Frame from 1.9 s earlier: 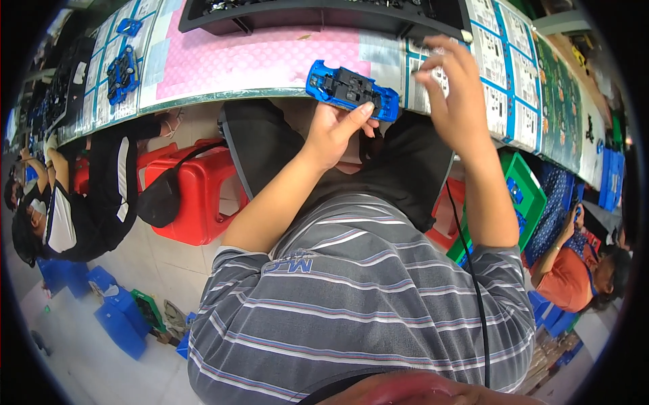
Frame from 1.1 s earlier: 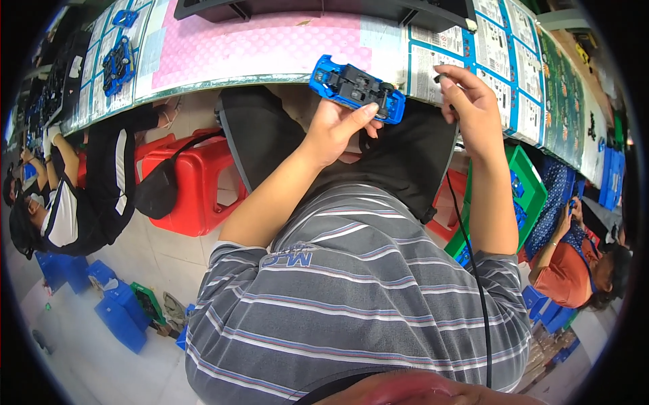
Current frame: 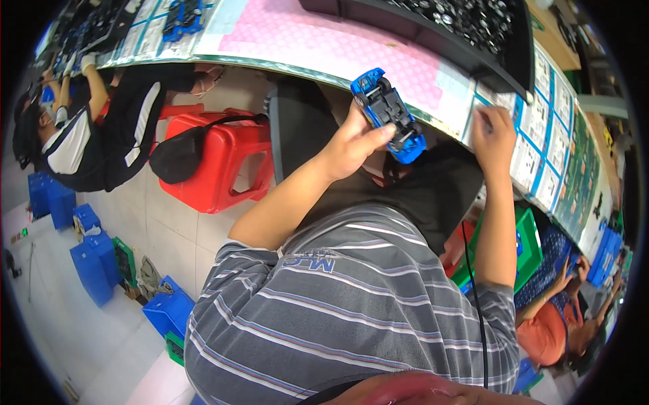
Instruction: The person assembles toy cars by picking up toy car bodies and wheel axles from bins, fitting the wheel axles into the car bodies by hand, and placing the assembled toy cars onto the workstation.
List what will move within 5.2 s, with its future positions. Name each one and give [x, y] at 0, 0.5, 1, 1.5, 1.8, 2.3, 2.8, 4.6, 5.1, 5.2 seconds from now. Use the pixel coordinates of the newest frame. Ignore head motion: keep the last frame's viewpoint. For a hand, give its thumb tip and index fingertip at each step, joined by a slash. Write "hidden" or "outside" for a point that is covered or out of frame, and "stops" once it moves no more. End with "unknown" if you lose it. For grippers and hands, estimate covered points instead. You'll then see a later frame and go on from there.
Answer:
blue toy car with black chassis: [388, 115] [238, 20] [221, 18] [198, 15] stops
left hand: [392, 130]/[387, 90] [233, 16]/[238, 9] [219, 18]/[218, 27] [221, 24]/[192, 28] [248, 32]/[220, 29] [293, 55]/[293, 41] [308, 111]/[305, 95] unknown
right hand: [481, 113]/[484, 112] [484, 113]/[489, 110] [485, 115]/[489, 112] [478, 121]/[484, 113] [483, 127]/[487, 122] [489, 138]/[496, 129] [487, 135]/[493, 132] unknown

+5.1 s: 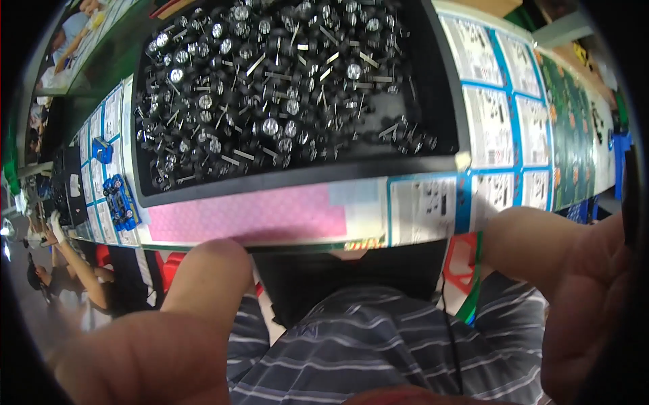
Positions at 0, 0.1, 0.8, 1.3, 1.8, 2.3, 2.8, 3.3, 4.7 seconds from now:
blue toy car body with silver interior: hidden hidden [562, 135] [562, 135] [562, 135] [562, 135] [562, 135] hidden [535, 172]
left hand: [407, 112]/[418, 100] [374, 171]/[386, 176] [232, 164]/[263, 218] [374, 100]/[383, 133] [444, 114]/[441, 125] [432, 192]/[419, 183] [296, 400]/[261, 390] unknown

